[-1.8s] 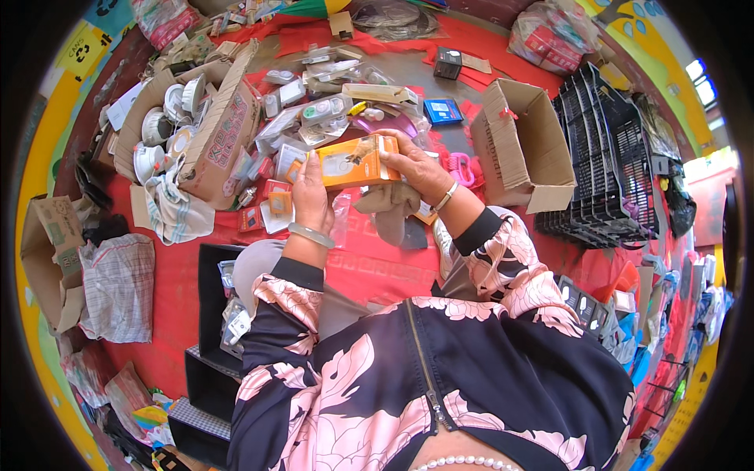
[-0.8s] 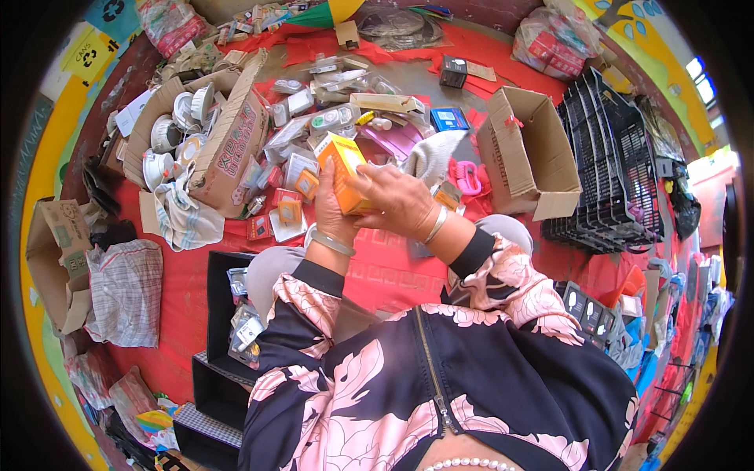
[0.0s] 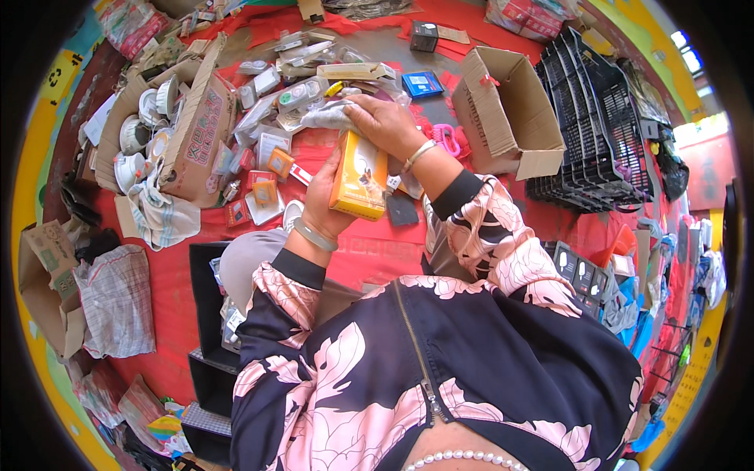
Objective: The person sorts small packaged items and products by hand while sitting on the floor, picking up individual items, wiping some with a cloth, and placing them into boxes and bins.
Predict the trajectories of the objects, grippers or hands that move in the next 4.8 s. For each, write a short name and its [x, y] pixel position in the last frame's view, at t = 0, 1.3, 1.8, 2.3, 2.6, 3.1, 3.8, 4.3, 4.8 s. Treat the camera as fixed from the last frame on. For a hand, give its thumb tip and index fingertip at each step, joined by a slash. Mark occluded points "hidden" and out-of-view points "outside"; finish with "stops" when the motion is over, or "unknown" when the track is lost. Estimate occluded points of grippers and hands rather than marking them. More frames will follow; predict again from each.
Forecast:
long yellow product box: [360, 175] [353, 155] [303, 152] [235, 306] [244, 287] [244, 287] [244, 287] hidden hidden
grey-beige wiping cloth: [332, 115] [394, 82] [374, 165] [403, 173] [398, 176] [389, 174] [389, 164] [380, 103] [293, 122]
small square orange box: [264, 192] [264, 192] [264, 192] [264, 192] [264, 192] [264, 192] [261, 182] [232, 161] [320, 153]
left hand: [337, 146]/[368, 137] [356, 158]/[351, 130] [284, 187]/[273, 148] [230, 307]/[232, 301] [246, 293]/[246, 296] [264, 201]/[251, 202] [279, 188]/[263, 189] [203, 165]/[243, 137] [297, 124]/[333, 111]
right hand: [351, 108]/[348, 103] [405, 83]/[386, 86] [379, 115]/[360, 124] [418, 133]/[402, 140] [414, 135]/[397, 146] [412, 137]/[392, 140] [411, 126]/[395, 134] [416, 84]/[386, 82] [317, 122]/[318, 94]

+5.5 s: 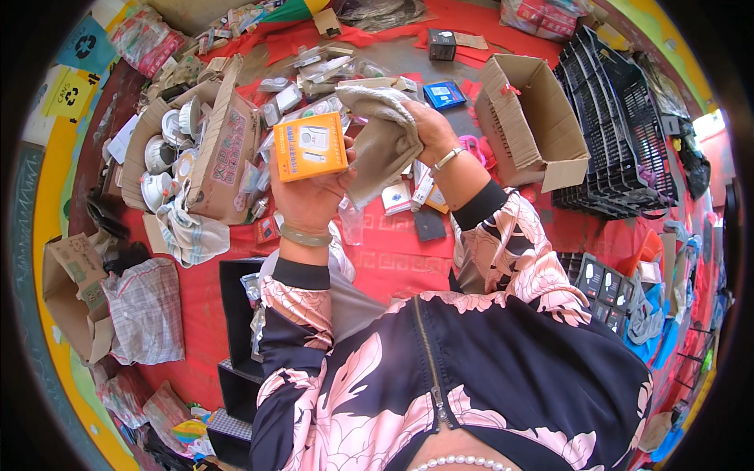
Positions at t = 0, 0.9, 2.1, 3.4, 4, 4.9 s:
grey-beige wiping cloth: [379, 135] [391, 125] [373, 111] [401, 110] [403, 108] [379, 131]
small square orange box: [310, 146] [314, 149] [362, 146] [349, 142] [352, 142] [388, 174]
left hand: [275, 147]/[330, 124] [274, 146]/[331, 123] [385, 180]/[331, 124] [369, 181]/[318, 128] [371, 181]/[323, 126] [396, 200]/[377, 145]
right hand: [401, 97]/[385, 99] [419, 85]/[399, 87] [379, 113]/[369, 115] [433, 81]/[403, 89] [437, 76]/[404, 88] [385, 117]/[378, 123]

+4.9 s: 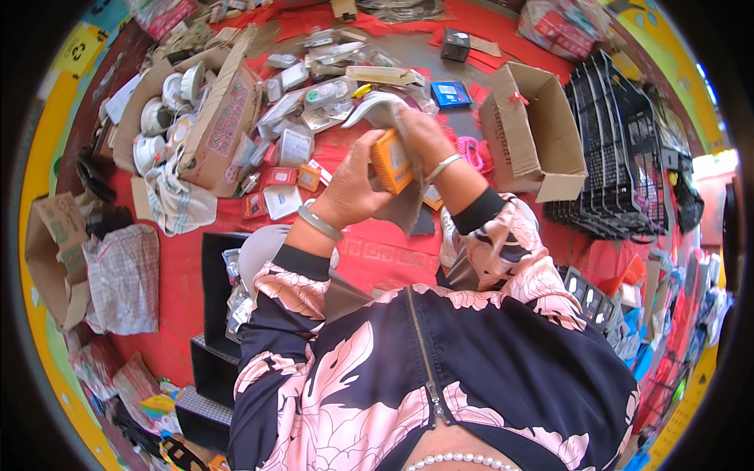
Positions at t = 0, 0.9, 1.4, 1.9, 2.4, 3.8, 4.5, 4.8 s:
grey-beige wiping cloth: [386, 118] [414, 156] [462, 179] [446, 177] [445, 165] [380, 192] [400, 192] [394, 191]
small square orange box: [392, 161] [228, 201] [231, 284] [222, 276] stops
small red product box: [253, 206] [253, 206] [253, 206] [253, 206] [255, 209] [281, 121] [372, 139] [370, 134]
left hand: [395, 189]/[384, 131] [239, 192]/[229, 174] [229, 289]/[233, 285] [222, 238]/[221, 234] [253, 218]/[260, 218] [265, 146]/[266, 124] [360, 140]/[369, 127] [350, 130]/[369, 125]
right hand: [395, 104]/[386, 110] [440, 101]/[419, 111] [479, 122]/[464, 130] [457, 120]/[444, 132] [452, 118]/[439, 131] [367, 133]/[346, 138] [388, 148]/[374, 149] [385, 145]/[371, 145]

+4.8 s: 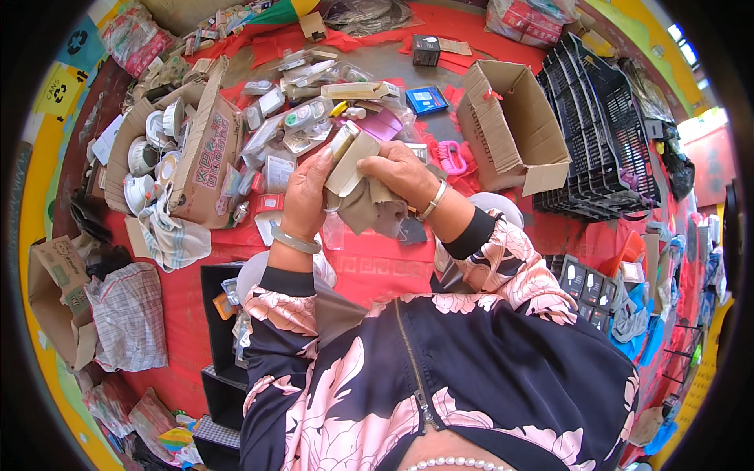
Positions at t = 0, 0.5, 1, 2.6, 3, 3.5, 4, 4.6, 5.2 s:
grey-beige wiping cloth: [375, 207] [378, 199] [367, 178] [378, 194] [375, 202] [398, 111] [301, 185] [385, 120] [424, 96]
small red product box: [345, 155] [348, 145] [337, 143] [350, 179] [343, 182] [320, 158] [316, 136] [322, 146] [360, 123]
left hand: [325, 154]/[343, 147] [323, 161]/[332, 139] [339, 177]/[340, 146] [357, 204]/[350, 156] [359, 195]/[337, 143] [275, 154]/[323, 137] [289, 176]/[312, 144] [285, 150]/[321, 128] [334, 139]/[335, 118]
right hand: [360, 165]/[347, 166] [373, 154]/[354, 152] [366, 153]/[352, 131] [372, 174]/[351, 150] [365, 181]/[341, 151] [449, 82]/[423, 71] [310, 187]/[293, 157] [361, 124]/[346, 114] [403, 106]/[372, 107]

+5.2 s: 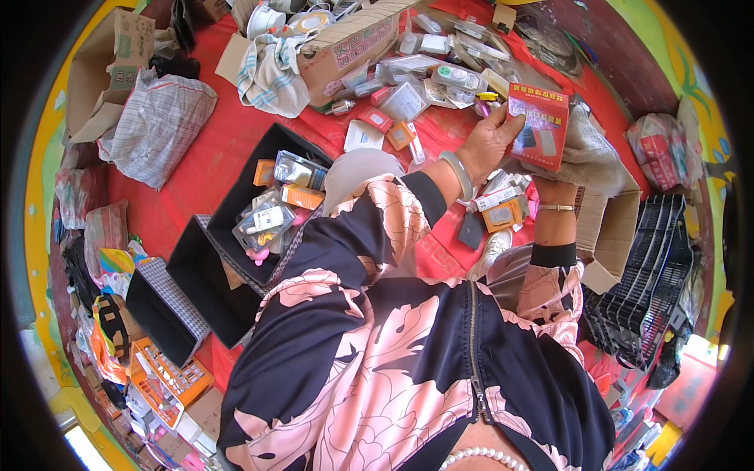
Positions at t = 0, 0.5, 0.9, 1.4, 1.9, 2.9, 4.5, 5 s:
grey-beige wiping cloth: [593, 151] [569, 156] [560, 186] [559, 203] [546, 202] [553, 201] [539, 108] [541, 112]
small red product box: [537, 126] [528, 153] [300, 157] [285, 239] hidden hidden hidden hidden
small square orange box: [401, 135] [401, 135] [401, 135] [401, 135] [401, 135] [414, 111] hidden [542, 149]
left hand: [522, 120]/[529, 107] [542, 180]/[542, 146] [299, 181]/[297, 157] [265, 226]/[261, 223] [382, 145]/[374, 141] [404, 108]/[411, 104] [525, 144]/[521, 105] [529, 172]/[534, 111]
right hand: [574, 143]/[551, 123] [560, 143]/[545, 126] [570, 162]/[559, 145] [571, 176]/[565, 162] [544, 181]/[543, 173] [556, 186]/[550, 179] [553, 136]/[546, 116] [543, 123]/[537, 119]

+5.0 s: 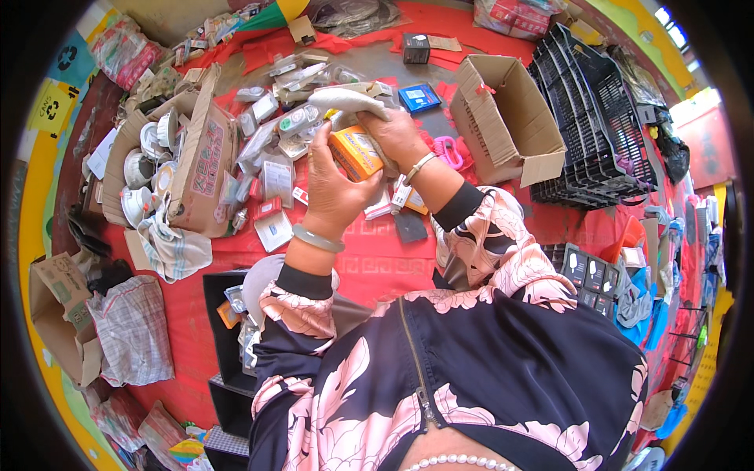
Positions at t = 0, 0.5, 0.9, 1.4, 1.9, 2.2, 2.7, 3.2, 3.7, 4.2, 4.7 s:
grey-beige wiping cloth: [350, 106] [322, 159] [384, 115] [373, 195] [368, 196] [368, 194] [369, 202] [372, 194] [370, 202] [367, 204] [363, 196]
small square orange box: [356, 152] [329, 143] [307, 136] [315, 153] [327, 151] [327, 159] [319, 159] [331, 152] stops
left hand: [375, 171]/[328, 125] [359, 164]/[338, 133] [307, 163]/[283, 130] [273, 148]/[312, 144] [299, 153]/[308, 139] [312, 150]/[309, 136] [307, 148]/[296, 132] [344, 155]/[324, 141] [336, 157]/[326, 147] [312, 154]/[326, 145] [307, 148]/[321, 136]
right hand: [357, 114]/[354, 113] [335, 153]/[327, 117] [403, 114]/[388, 105] [342, 158]/[333, 126] [351, 130]/[338, 137] [349, 145]/[335, 133] [345, 155]/[332, 144] [352, 153]/[353, 145] [345, 162]/[351, 154] [344, 158]/[330, 123] [354, 143]/[338, 133]

